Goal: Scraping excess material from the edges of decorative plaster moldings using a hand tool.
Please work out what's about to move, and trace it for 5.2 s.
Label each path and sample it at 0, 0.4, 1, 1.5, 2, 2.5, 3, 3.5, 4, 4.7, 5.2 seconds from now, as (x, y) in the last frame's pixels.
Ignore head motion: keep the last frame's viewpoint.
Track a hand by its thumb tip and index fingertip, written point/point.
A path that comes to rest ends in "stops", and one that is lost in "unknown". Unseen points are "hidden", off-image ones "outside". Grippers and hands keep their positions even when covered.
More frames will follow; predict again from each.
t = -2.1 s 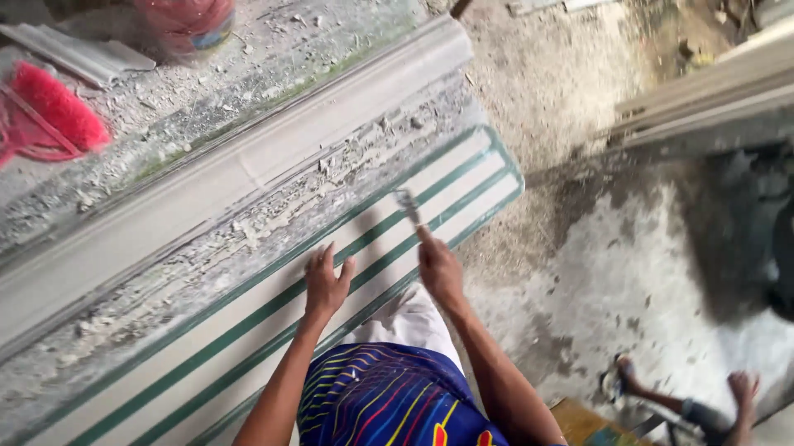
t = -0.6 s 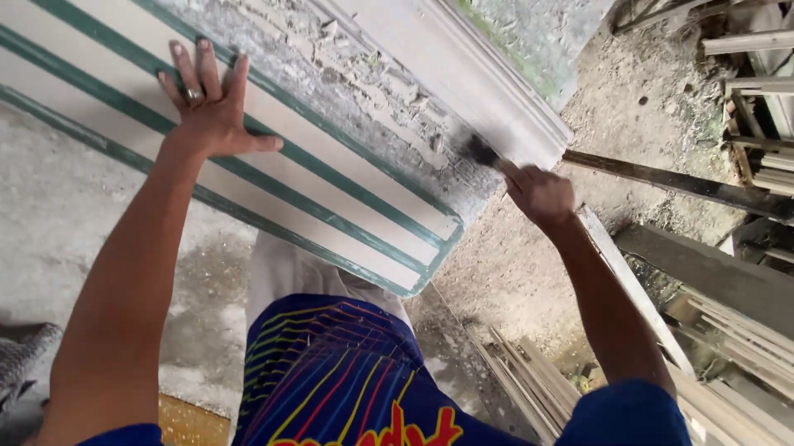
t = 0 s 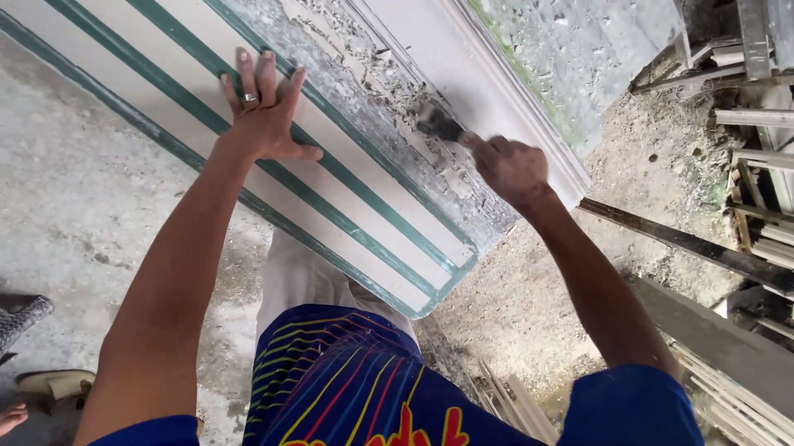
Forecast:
metal scraper with wooden handle: (454, 133) (462, 133) (487, 220) (439, 166) (400, 128) (317, 34) outside outside outside outside outside
left hand: (320, 158)/(304, 67) (319, 156)/(306, 70) (321, 152)/(306, 69) (327, 157)/(308, 68) (328, 159)/(309, 69) (189, 36)/outside (162, 37)/outside (93, 12)/outside outside outside outside
right hand: (473, 154)/(468, 133) (481, 158)/(479, 143) (498, 237)/(493, 225) (449, 190)/(446, 176) (411, 158)/(411, 133) (331, 66)/(329, 46) outside outside outside outside outside

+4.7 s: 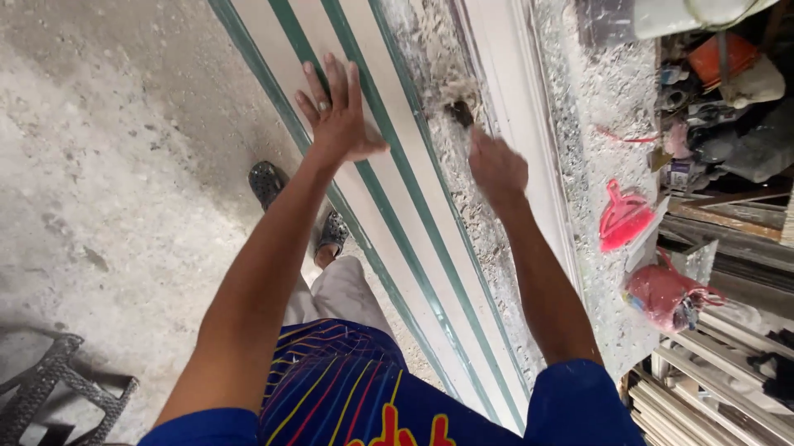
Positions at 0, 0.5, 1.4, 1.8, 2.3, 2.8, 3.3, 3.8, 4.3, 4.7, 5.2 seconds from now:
metal scraper with wooden handle: (465, 120) (463, 55) outside outside outside outside outside outside outside outside hidden
left hand: (387, 144)/(348, 58) (382, 143)/(351, 61) (380, 153)/(361, 76) outside outside outside outside outside outside outside unknown
right hand: (476, 144)/(477, 138) (472, 72)/(475, 69) outside outside outside outside outside outside outside unknown

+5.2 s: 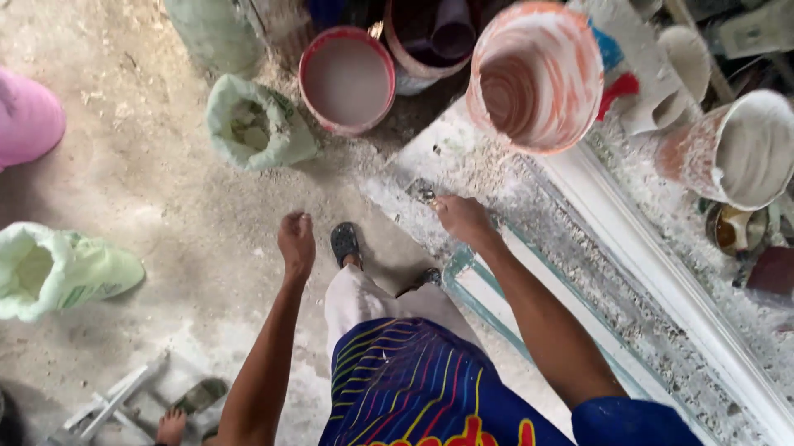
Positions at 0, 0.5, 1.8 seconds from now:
metal scraper with wooden handle: (428, 196) (434, 191) (654, 170)
left hand: (307, 214)/(305, 211) (361, 197)/(353, 199) (379, 227)/(358, 209)
right hand: (436, 202)/(432, 197) (448, 219)/(443, 185) (662, 198)/(656, 180)

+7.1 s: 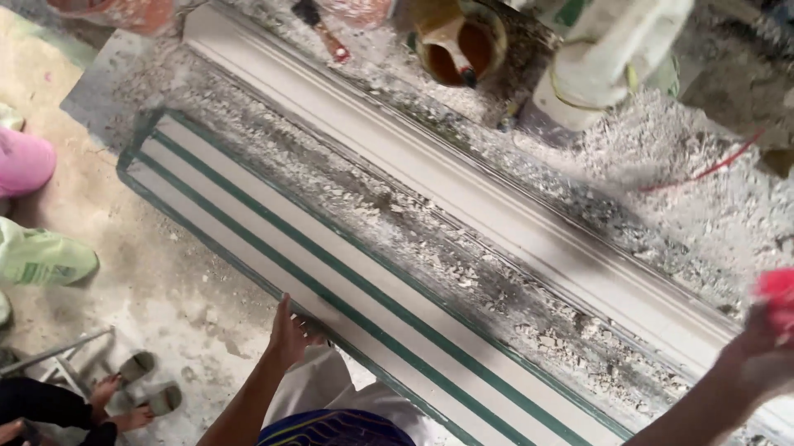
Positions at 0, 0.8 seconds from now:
left hand: (286, 294)/(302, 302) (97, 262)/(126, 265)

